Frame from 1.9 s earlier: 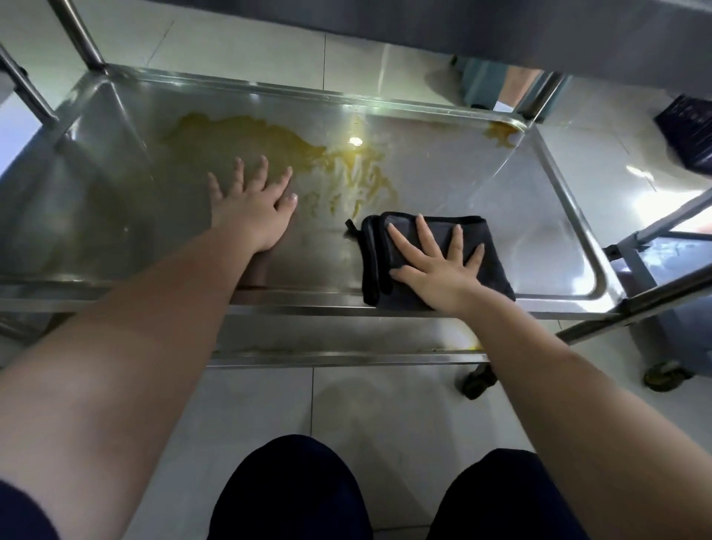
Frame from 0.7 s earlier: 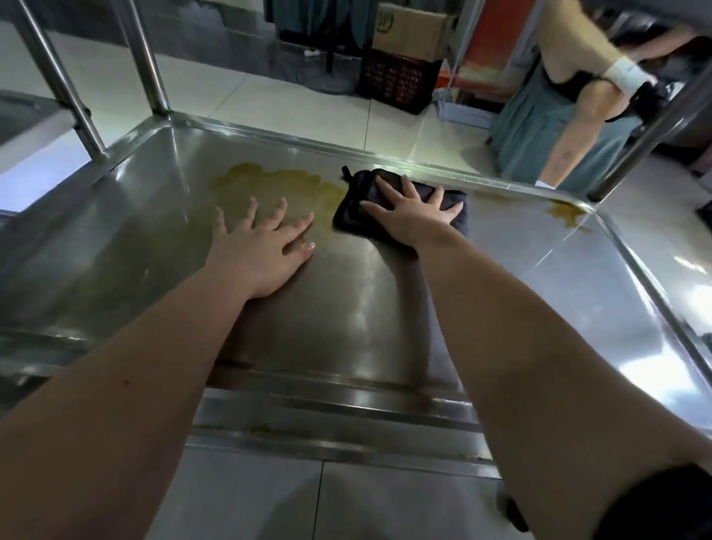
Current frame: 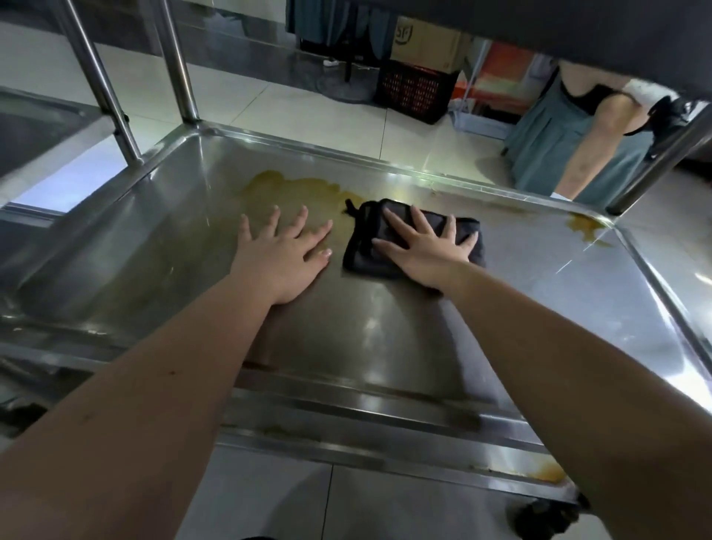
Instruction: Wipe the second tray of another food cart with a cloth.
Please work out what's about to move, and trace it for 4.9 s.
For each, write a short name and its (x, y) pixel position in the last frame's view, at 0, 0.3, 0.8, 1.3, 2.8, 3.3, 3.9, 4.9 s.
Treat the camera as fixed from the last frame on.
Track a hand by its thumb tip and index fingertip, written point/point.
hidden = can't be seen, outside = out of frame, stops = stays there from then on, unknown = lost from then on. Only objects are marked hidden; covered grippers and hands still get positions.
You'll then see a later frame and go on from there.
dark folded cleaning cloth: (414, 242) (410, 232) (412, 272) (407, 263) (273, 293) (263, 246) (242, 289) (229, 287)
left hand: (330, 247)/(331, 214) (331, 242)/(330, 212) (327, 247)/(329, 216) (327, 241)/(328, 213) (349, 299)/(329, 246) (330, 256)/(312, 211) (312, 310)/(302, 249) (293, 315)/(290, 249)
right hand: (373, 240)/(387, 210) (370, 235)/(381, 208) (370, 273)/(380, 237) (366, 266)/(377, 233) (396, 255)/(404, 225) (352, 233)/(360, 209) (356, 230)/(358, 207) (349, 236)/(353, 211)

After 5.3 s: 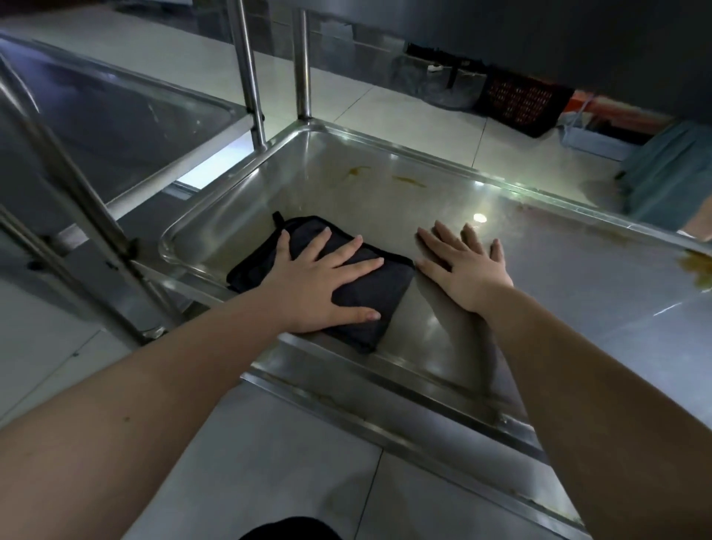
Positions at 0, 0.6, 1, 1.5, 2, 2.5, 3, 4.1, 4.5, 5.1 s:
dark folded cleaning cloth: (325, 281) (290, 272) (238, 254) (266, 212) (281, 198) (235, 249) (275, 201) (243, 228) (229, 247) (338, 198)
left hand: (376, 312)/(382, 253) (340, 302)/(344, 245) (289, 271)/(289, 225) (329, 227)/(318, 187) (336, 212)/(328, 179) (304, 262)/(298, 216) (334, 215)/(323, 182) (305, 241)/(296, 201) (296, 259)/(284, 215) (398, 210)/(381, 179)
right hand: (417, 258)/(420, 227) (357, 228)/(355, 207) (338, 248)/(343, 218) (338, 250)/(343, 216) (337, 248)/(342, 216) (331, 261)/(336, 226) (331, 257)/(337, 222) (327, 256)/(335, 223) (352, 285)/(355, 245) (345, 300)/(356, 244)

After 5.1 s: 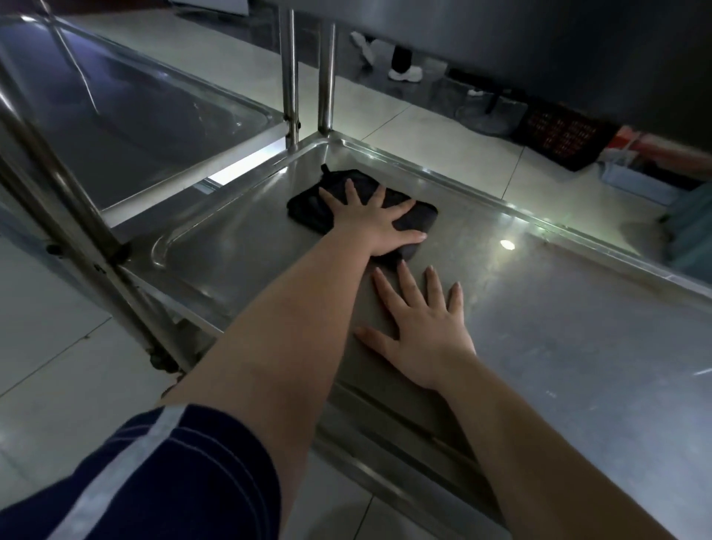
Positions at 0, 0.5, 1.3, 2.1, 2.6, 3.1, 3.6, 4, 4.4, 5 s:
dark folded cleaning cloth: (364, 214) (298, 206) (399, 229) (416, 238) (448, 251) (427, 242) (528, 281) (532, 281) (620, 319) (611, 329)
left hand: (425, 234)/(411, 199) (358, 223)/(345, 189) (458, 254)/(442, 216) (485, 259)/(461, 222) (531, 272)/(497, 233) (499, 264)/(468, 228) (614, 302)/(577, 267) (490, 257)/(487, 232) (493, 267)/(490, 238) (494, 273)/(489, 248)
right hand: (358, 324)/(377, 265) (375, 322)/(387, 268) (464, 324)/(475, 279) (489, 331)/(502, 287) (584, 365)/(599, 324) (582, 364)/(600, 323) (586, 364)/(608, 323) (510, 262)/(516, 239) (573, 298)/(581, 272) (559, 312)/(567, 280)

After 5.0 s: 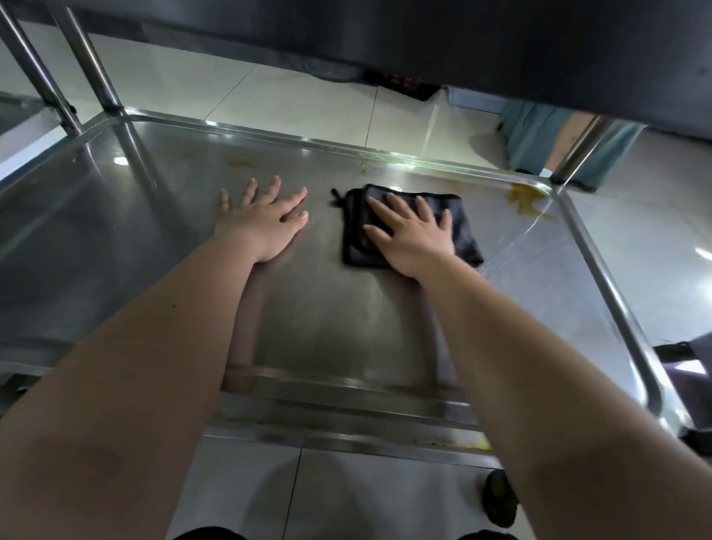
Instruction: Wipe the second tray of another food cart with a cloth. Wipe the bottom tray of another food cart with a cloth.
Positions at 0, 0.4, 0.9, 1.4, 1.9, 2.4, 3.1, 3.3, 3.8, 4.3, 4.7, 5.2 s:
dark folded cleaning cloth: (411, 228) (515, 243) (441, 228) (543, 275) (528, 303) (391, 331) (353, 333) (352, 326) (358, 331) (395, 318) outside outside
left hand: (304, 211)/(301, 188) (347, 218)/(349, 192) (369, 227)/(373, 201) (374, 228)/(374, 201) (319, 269)/(328, 236) (300, 270)/(318, 239) (281, 256)/(300, 232) (277, 259)/(293, 236) (362, 290)/(366, 256) (398, 273)/(387, 245) (495, 449)/(498, 428) (397, 510)/(407, 506)
right hand: (368, 227)/(372, 198) (471, 235)/(480, 211) (399, 225)/(409, 199) (504, 274)/(508, 242) (485, 306)/(490, 267) (346, 340)/(359, 286) (292, 338)/(322, 285) (331, 321)/(346, 276) (380, 307)/(396, 291) (447, 296)/(446, 273) (665, 520)/(615, 468) (472, 528)/(467, 517)

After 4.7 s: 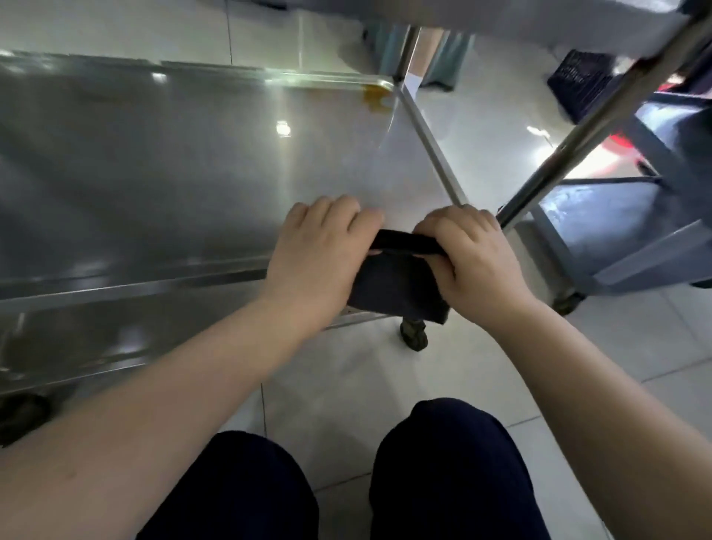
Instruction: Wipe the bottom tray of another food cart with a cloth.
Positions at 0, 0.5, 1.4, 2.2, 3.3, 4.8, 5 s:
dark folded cleaning cloth: (389, 274) (369, 355) (371, 300) (360, 260) (355, 237) (356, 249) (314, 272)
left hand: (360, 241)/(358, 228) (338, 350)/(344, 344) (313, 276)/(310, 257) (312, 275)/(310, 256) (313, 278)/(309, 258) (275, 267)/(261, 248) (266, 270)/(259, 249)
right hand: (438, 240)/(421, 230) (389, 340)/(385, 336) (347, 303)/(349, 277) (338, 259)/(341, 239) (334, 236)/(338, 219) (335, 248)/(343, 229) (288, 277)/(290, 253)

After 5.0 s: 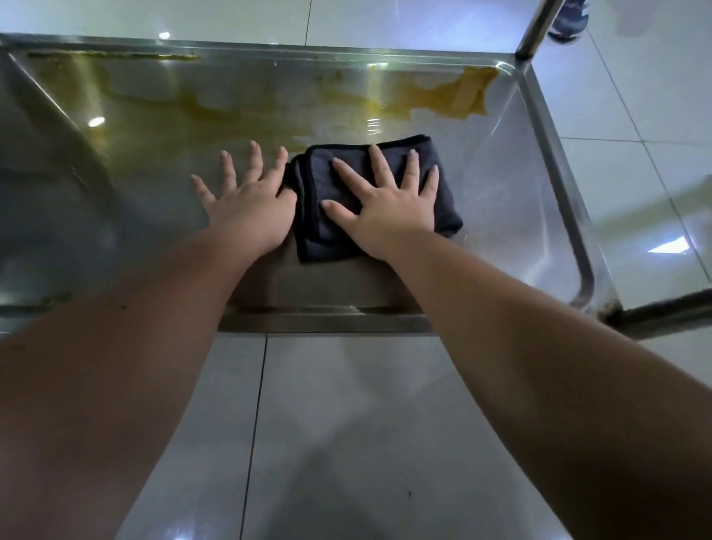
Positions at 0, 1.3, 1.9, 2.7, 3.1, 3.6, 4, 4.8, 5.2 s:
dark folded cleaning cloth: (374, 199) (472, 254) (499, 257) (344, 254) (272, 207) (238, 271) (238, 227) (167, 273) (120, 264)
left hand: (285, 187)/(281, 147) (260, 214)/(261, 176) (266, 218)/(269, 180) (382, 254)/(383, 209) (342, 213)/(321, 169) (311, 288)/(295, 226) (309, 242)/(294, 187) (236, 291)/(229, 227) (181, 270)/(173, 213)
right hand: (322, 203)/(334, 159) (417, 248)/(443, 204) (453, 258)/(473, 212) (416, 224)/(420, 192) (388, 250)/(394, 210) (362, 246)/(360, 202) (346, 236)/(350, 196) (341, 228)/(345, 187) (230, 217)/(238, 183)

